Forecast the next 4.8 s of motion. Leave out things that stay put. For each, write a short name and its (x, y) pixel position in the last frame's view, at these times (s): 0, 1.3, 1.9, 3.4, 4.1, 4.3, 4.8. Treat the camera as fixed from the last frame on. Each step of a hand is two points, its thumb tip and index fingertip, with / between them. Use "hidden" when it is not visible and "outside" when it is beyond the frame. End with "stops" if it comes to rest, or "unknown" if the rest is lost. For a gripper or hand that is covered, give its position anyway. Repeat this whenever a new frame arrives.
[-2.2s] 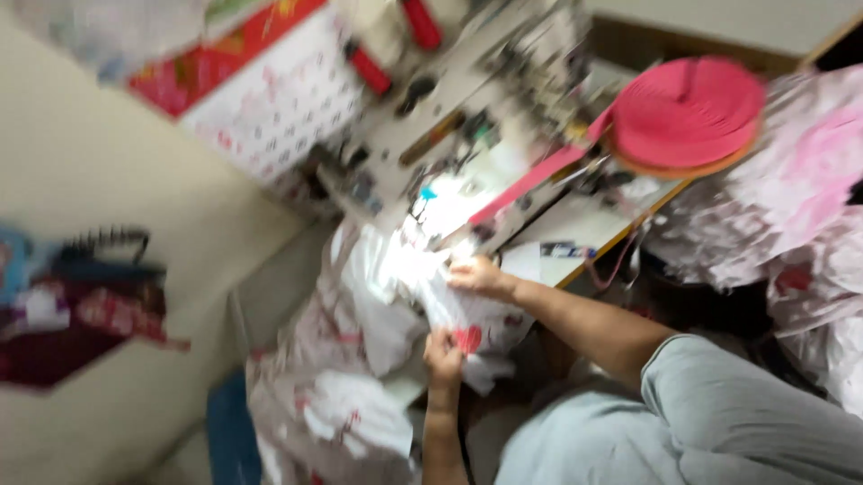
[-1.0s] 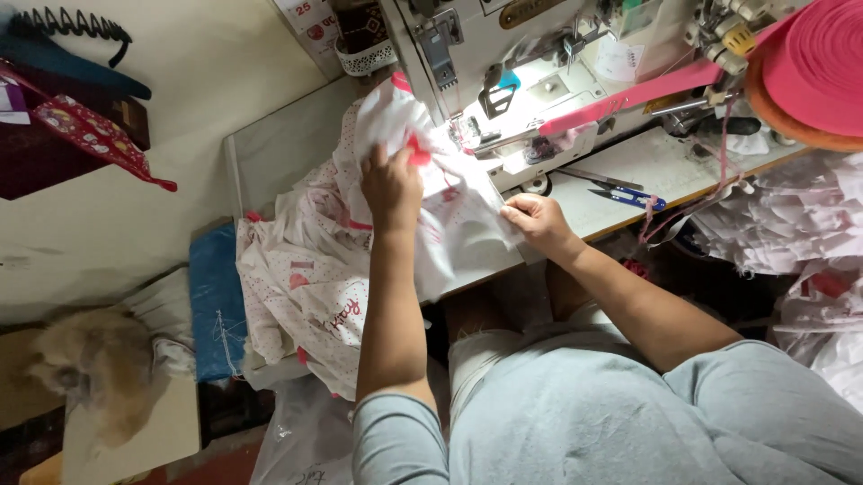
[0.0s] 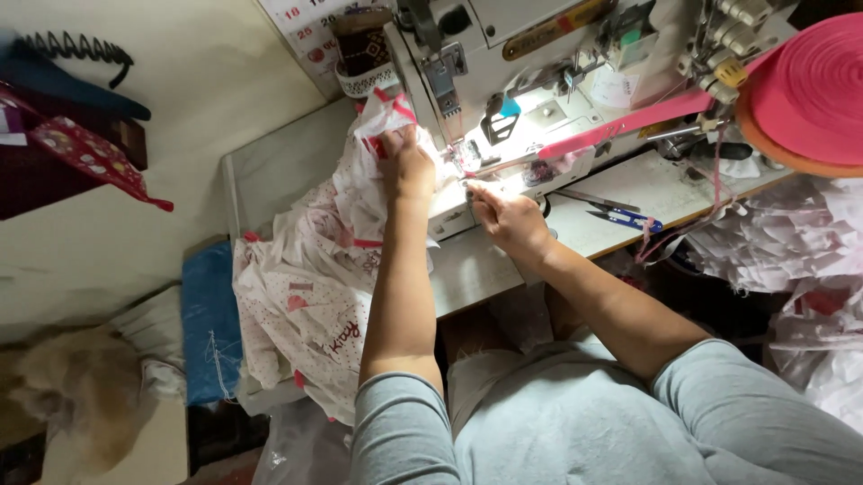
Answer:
white Hello Kitty top with pink trim: (384, 168) (374, 275) (439, 243) (450, 208) (452, 218) (450, 217) (452, 225)
left hand: (415, 151)/(412, 130) (430, 308)/(439, 297) (440, 213)/(446, 195) (454, 201)/(449, 214) (436, 234)/(442, 229) (424, 219)/(438, 217) (410, 188)/(430, 187)
right hand: (479, 205)/(471, 188) (424, 251)/(429, 244) (475, 237)/(477, 242) (499, 238)/(498, 243) (496, 231)/(493, 235) (490, 221)/(489, 224) (494, 203)/(483, 199)

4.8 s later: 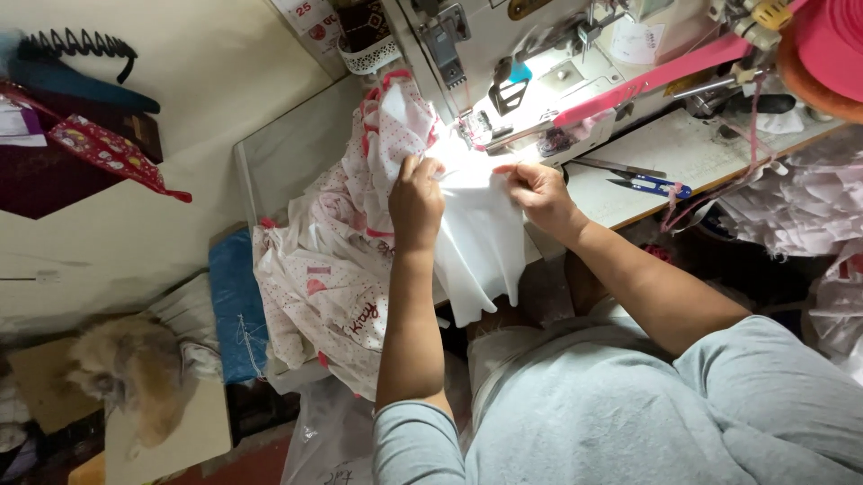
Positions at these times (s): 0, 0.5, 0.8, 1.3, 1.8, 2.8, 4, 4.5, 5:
white Hello Kitty top with pink trim: (465, 216) (430, 166) (420, 158) (385, 154) (393, 146) stops
white Hello Kitty top with pink trim: (334, 299) (334, 299) (334, 299) (329, 289) (381, 270) (411, 265) (505, 274) (435, 238) (489, 258)
left hand: (420, 177)/(442, 174) (401, 136)/(409, 122) (388, 158)/(375, 117) (319, 280)/(320, 277) (403, 283)/(395, 254) (341, 241)/(345, 231) (460, 210)/(463, 214) (360, 221)/(365, 205) (470, 203)/(475, 187)
right hand: (510, 187)/(498, 183) (491, 174)/(487, 169) (441, 278)/(416, 244) (386, 237)/(366, 206) (424, 239)/(421, 228) (459, 191)/(459, 170) (509, 236)/(498, 233) (472, 215)/(460, 207) (514, 240)/(505, 240)

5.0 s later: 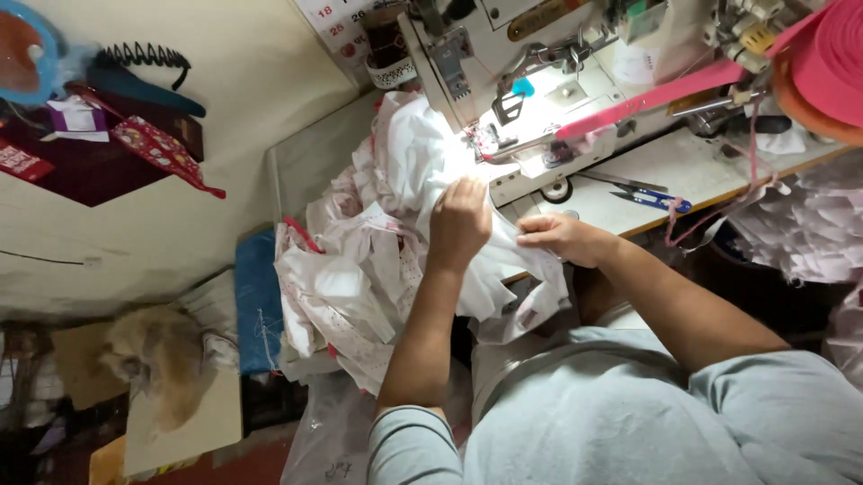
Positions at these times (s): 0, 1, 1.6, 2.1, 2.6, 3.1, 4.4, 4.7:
white Hello Kitty top with pink trim: (499, 256) (483, 225) (480, 192) (505, 221) (500, 225) (521, 239) (456, 177) (449, 169)
left hand: (482, 200)/(487, 186) (461, 261)/(464, 240) (426, 171)/(405, 150) (497, 273)/(507, 266) (492, 270)/(506, 261) (479, 247)/(494, 236) (424, 158)/(431, 146) (459, 179)/(457, 160)
right hand: (524, 240)/(515, 239) (543, 230)/(539, 235) (506, 195)/(508, 205) (600, 237)/(584, 236) (520, 220)/(527, 226) (627, 176)/(623, 173) (511, 198)/(511, 208) (511, 199)/(500, 184)

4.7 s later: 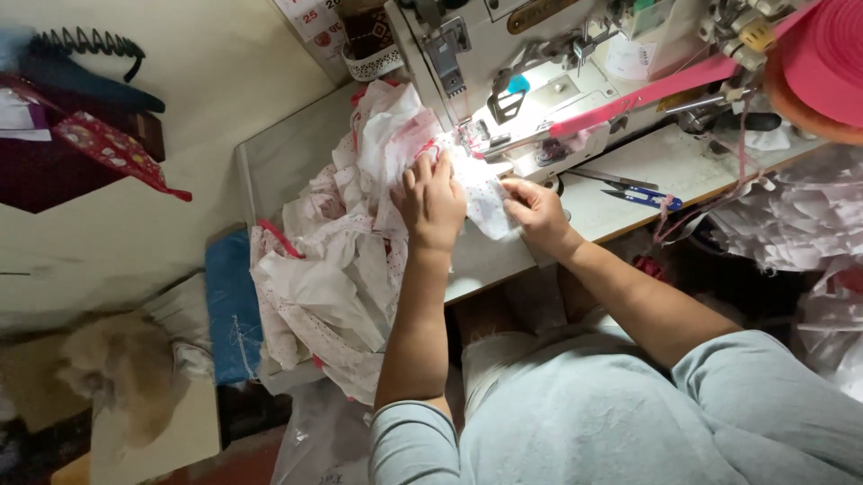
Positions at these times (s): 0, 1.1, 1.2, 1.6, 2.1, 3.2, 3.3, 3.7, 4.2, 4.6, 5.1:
white Hello Kitty top with pink trim: (438, 168) (400, 161) (431, 203) (510, 206) (384, 238) (494, 237) (495, 226) (503, 214) (499, 212) (489, 215) (485, 222)
left hand: (448, 179)/(447, 159) (442, 197)/(444, 195) (457, 255)/(464, 251) (439, 270)/(439, 269) (374, 279)/(376, 256) (474, 191)/(472, 173) (478, 188)/(473, 170) (483, 194)/(473, 177) (451, 150)/(452, 128) (450, 142)/(441, 120) (458, 256)/(462, 254)
right hand: (503, 199)/(492, 184) (502, 201)/(489, 186) (516, 198)/(495, 196) (587, 195)/(609, 208) (436, 258)/(440, 257) (528, 234)/(529, 242) (534, 224)/(527, 228) (538, 209)/(542, 216) (511, 209)/(519, 215) (506, 208)/(511, 215) (520, 218)/(522, 214)

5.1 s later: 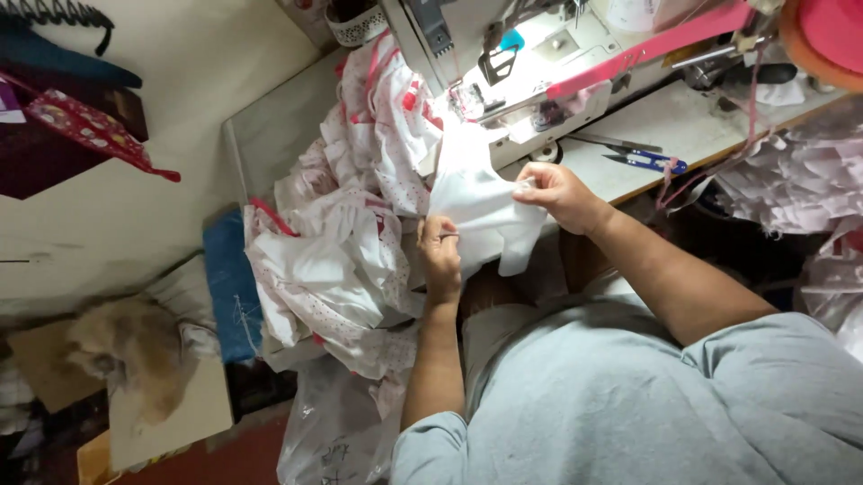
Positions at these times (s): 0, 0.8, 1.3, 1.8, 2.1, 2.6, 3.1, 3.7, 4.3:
white Hello Kitty top with pink trim: (472, 202) (429, 185) (413, 136) (388, 138) (388, 138) (388, 138) (388, 138) hidden hidden
white Hello Kitty top with pink trim: (330, 276) (330, 276) (330, 276) (354, 275) (361, 274) (406, 307) (469, 222) (479, 217) (466, 202)
left hand: (449, 236)/(453, 234) (392, 159)/(404, 150) (389, 123)/(377, 90) (321, 272)/(321, 267) (394, 282)/(401, 267) (280, 241)/(262, 230) (432, 148)/(439, 152) (476, 167)/(468, 147) (446, 235)/(432, 221)
right hand: (511, 195)/(513, 191) (489, 154)/(473, 143) (429, 225)/(413, 210) (368, 196)/(353, 159) (389, 271)/(370, 249) (480, 285)/(474, 290) (519, 225)/(514, 231) (531, 198)/(529, 203) (527, 205)/(523, 212)

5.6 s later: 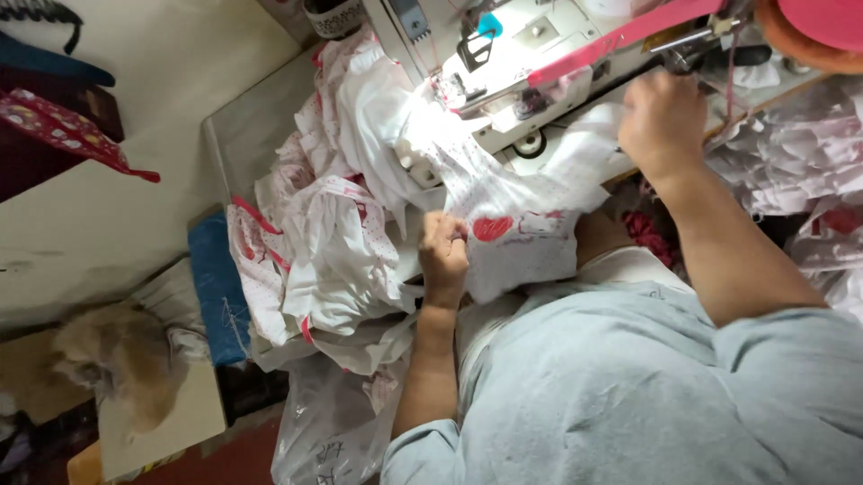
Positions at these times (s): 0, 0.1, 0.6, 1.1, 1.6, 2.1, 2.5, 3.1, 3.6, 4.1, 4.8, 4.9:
white Hello Kitty top with pink trim: (499, 216) (495, 198) (469, 202) (450, 190) (415, 151) (381, 120) (369, 102) (459, 205) (496, 201) (462, 243) (420, 202) (424, 192)
left hand: (453, 240)/(462, 239) (472, 237)/(480, 221) (450, 244)/(456, 222) (394, 160)/(399, 160) (445, 154)/(426, 126) (412, 113)/(404, 87) (377, 93)/(380, 87) (451, 196)/(449, 156) (452, 196)/(467, 188) (463, 242)/(469, 236) (448, 164)/(449, 131) (446, 177)/(443, 179)
right hand: (648, 114)/(634, 108) (576, 103)/(552, 111) (501, 183)/(499, 190) (500, 180)/(499, 187) (484, 170)/(474, 147) (467, 144)/(459, 143) (471, 157)/(457, 140) (493, 229)/(480, 224) (472, 206)/(481, 211) (458, 233)/(469, 227) (463, 210)/(469, 216) (483, 205)/(490, 211)

